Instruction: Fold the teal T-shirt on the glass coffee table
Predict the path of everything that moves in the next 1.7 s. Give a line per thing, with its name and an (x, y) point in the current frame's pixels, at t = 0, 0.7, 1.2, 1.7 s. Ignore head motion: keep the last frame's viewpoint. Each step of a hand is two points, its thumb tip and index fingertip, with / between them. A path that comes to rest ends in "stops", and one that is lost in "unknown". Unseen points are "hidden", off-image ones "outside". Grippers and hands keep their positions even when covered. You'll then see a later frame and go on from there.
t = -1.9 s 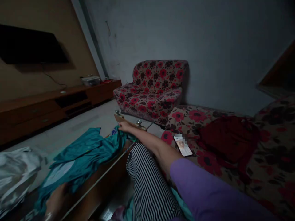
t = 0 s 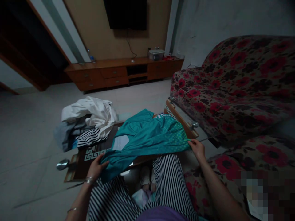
teal T-shirt: (145, 138) (149, 143) (152, 149) (156, 149)
left hand: (109, 160)/(107, 155) (101, 171)/(103, 172) (111, 176)/(110, 180) (116, 191)/(113, 187)
right hand: (188, 141)/(189, 141) (214, 149)/(216, 146) (209, 161)/(208, 156) (214, 161)/(211, 154)

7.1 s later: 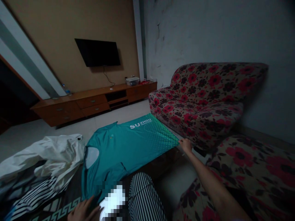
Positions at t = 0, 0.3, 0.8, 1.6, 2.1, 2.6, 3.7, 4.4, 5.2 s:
teal T-shirt: (127, 144) (127, 148) (127, 151) (127, 148) (132, 142) (134, 145) (135, 154) stops
left hand: (96, 206)/(95, 197) (101, 195)/(97, 197) (97, 218)/outside (136, 200)/(141, 199) (151, 141)/(152, 141) (154, 139)/(151, 133) unknown
right hand: (180, 141)/(180, 141) (181, 144)/(181, 143) (181, 144)/(181, 144) (181, 142)/(181, 141) (182, 141)/(181, 139) (184, 140)/(184, 137) (149, 118)/(149, 116) (161, 130)/(161, 127) (188, 146)/(182, 141)

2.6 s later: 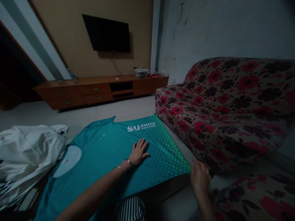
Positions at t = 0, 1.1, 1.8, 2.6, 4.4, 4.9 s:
teal T-shirt: (120, 158) (125, 161) (122, 163) (119, 170) outside (90, 210)
right hand: (192, 166)/(192, 161) (150, 119)/(151, 117) (162, 141)/(162, 135) (195, 174)/(188, 164) outside (181, 147)/(179, 147)

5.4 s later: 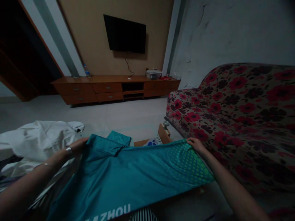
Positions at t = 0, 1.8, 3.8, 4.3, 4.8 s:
teal T-shirt: (138, 175) (143, 176) hidden outside (136, 179)
left hand: (94, 137)/(95, 144) (128, 148)/(131, 148) unknown

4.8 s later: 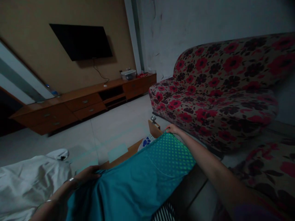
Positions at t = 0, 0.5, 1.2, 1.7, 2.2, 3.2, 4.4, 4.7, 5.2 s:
teal T-shirt: (136, 181) (137, 180) (136, 180) (136, 182) (148, 190) outside outside outside outside
left hand: (101, 175)/(103, 173) (130, 171)/(130, 160) (131, 178)/(131, 165) (144, 200)/(144, 183) outside/(147, 220) outside outside outside outside
right hand: (165, 130)/(166, 130) (145, 156)/(144, 149) (162, 142)/(162, 134) (181, 150)/(178, 143) (184, 152)/(182, 144) outside outside outside outside

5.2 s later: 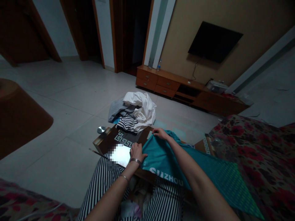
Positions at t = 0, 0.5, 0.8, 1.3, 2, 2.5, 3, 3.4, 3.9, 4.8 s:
teal T-shirt: (194, 169) (191, 169) (191, 167) (192, 167) (185, 164) (183, 163) (184, 162) (189, 163) (184, 163) (181, 162)
left hand: (145, 154)/(142, 147) (136, 150)/(135, 145) (149, 153)/(152, 146) (160, 149)/(160, 145) (163, 127)/(161, 127) (164, 120)/(165, 118) (161, 124)/(163, 124) (160, 143)/(161, 141) (158, 114)/(158, 113) (167, 121)/(165, 121)
right hand: (154, 135)/(152, 134) (151, 132)/(149, 131) (151, 139)/(149, 136) (173, 135)/(171, 134) (173, 131)/(174, 132) (180, 126)/(180, 123) (179, 130)/(176, 128) (179, 151)/(178, 147) (186, 127)/(184, 126) (179, 131)/(179, 129)

